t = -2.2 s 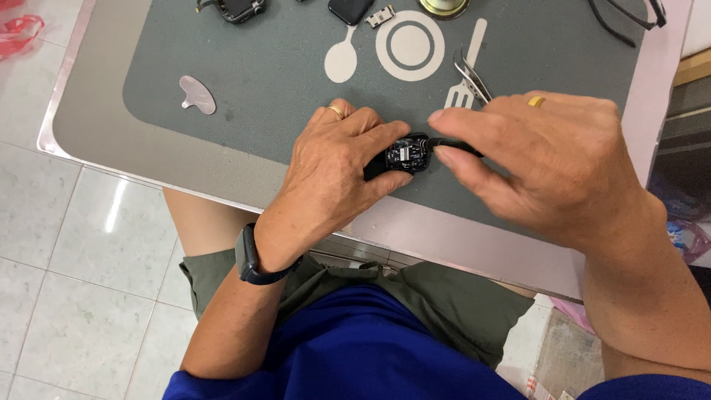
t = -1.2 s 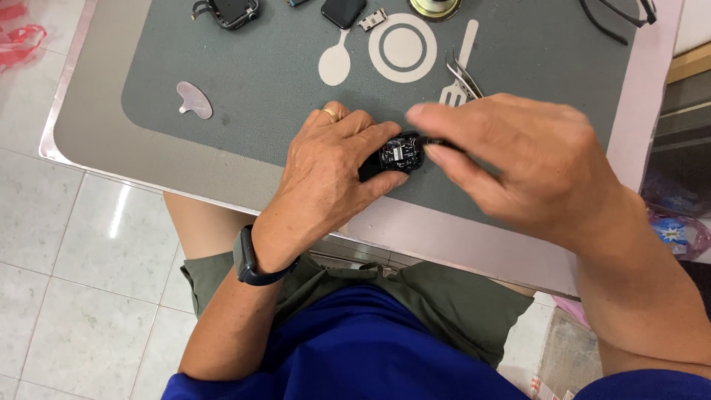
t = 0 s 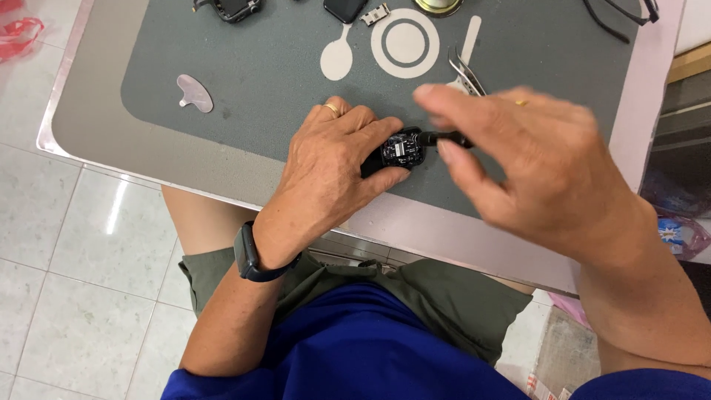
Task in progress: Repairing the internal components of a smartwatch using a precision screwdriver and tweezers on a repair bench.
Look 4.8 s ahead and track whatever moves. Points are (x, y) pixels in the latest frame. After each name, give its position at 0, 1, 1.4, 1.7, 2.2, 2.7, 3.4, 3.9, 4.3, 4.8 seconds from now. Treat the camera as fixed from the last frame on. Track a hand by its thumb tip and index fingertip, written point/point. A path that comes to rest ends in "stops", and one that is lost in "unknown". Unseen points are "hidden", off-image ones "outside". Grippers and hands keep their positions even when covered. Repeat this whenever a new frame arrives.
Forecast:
left hand: (407, 170)/(398, 128) (397, 165)/(404, 120) (393, 164)/(400, 129) (392, 165)/(407, 128) (398, 163)/(405, 130) (400, 164)/(409, 123) stops
right hand: (447, 131)/(430, 99) (447, 119)/(434, 116) (450, 121)/(427, 116) (448, 127)/(434, 120) (443, 118)/(427, 113) (445, 113)/(437, 101) (450, 122)/(429, 117) (443, 121)/(432, 111) (434, 125)/(438, 107) (459, 120)/(434, 97)

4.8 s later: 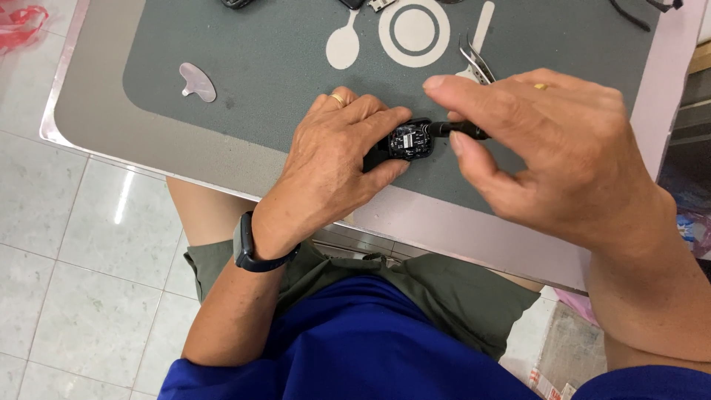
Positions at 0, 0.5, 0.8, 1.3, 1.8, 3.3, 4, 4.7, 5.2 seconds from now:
black precision screwdriver: (458, 129) (475, 121) (468, 127) (460, 127) (463, 124) (473, 125) (463, 126) (465, 122) (452, 134)
right hand: (468, 111)/(442, 88) (459, 103)/(454, 86) (463, 106)/(449, 93) (469, 117)/(436, 94) (444, 116)/(445, 93) (451, 108)/(443, 90) (448, 112)/(439, 98) (454, 116)/(435, 95) (453, 119)/(430, 101)

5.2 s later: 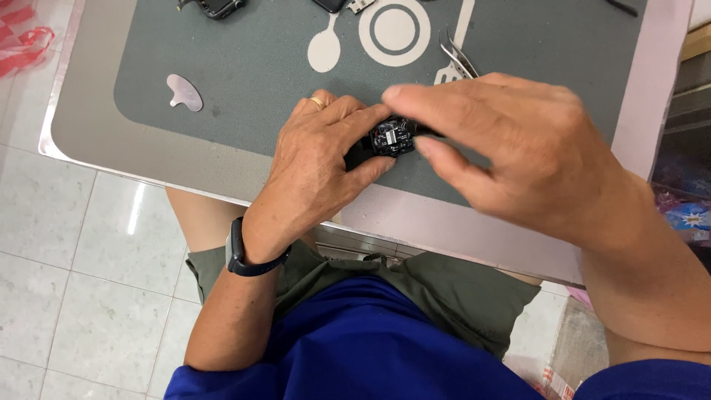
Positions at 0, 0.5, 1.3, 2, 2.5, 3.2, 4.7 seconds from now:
black precision screwdriver: (427, 131) (447, 122) (432, 128) (435, 124) (428, 125) (418, 127) (428, 126)
right hand: (428, 117)/(401, 99) (419, 107)/(416, 89) (425, 119)/(409, 87) (427, 108)/(412, 76) (426, 124)/(388, 112) (414, 121)/(401, 93) (414, 116)/(405, 86)

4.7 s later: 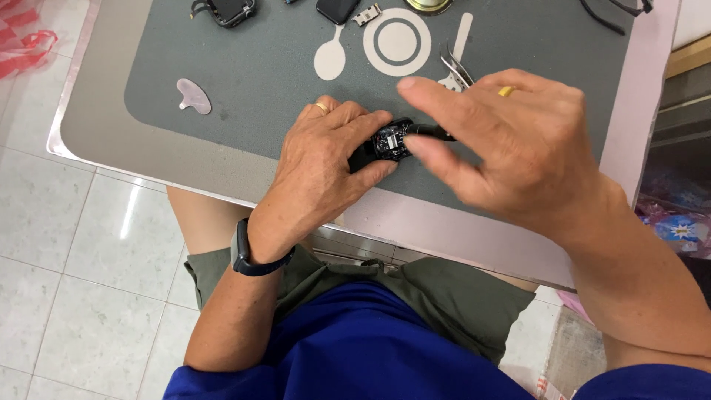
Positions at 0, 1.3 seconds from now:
right hand: (417, 121)/(410, 93) (412, 133)/(432, 124)

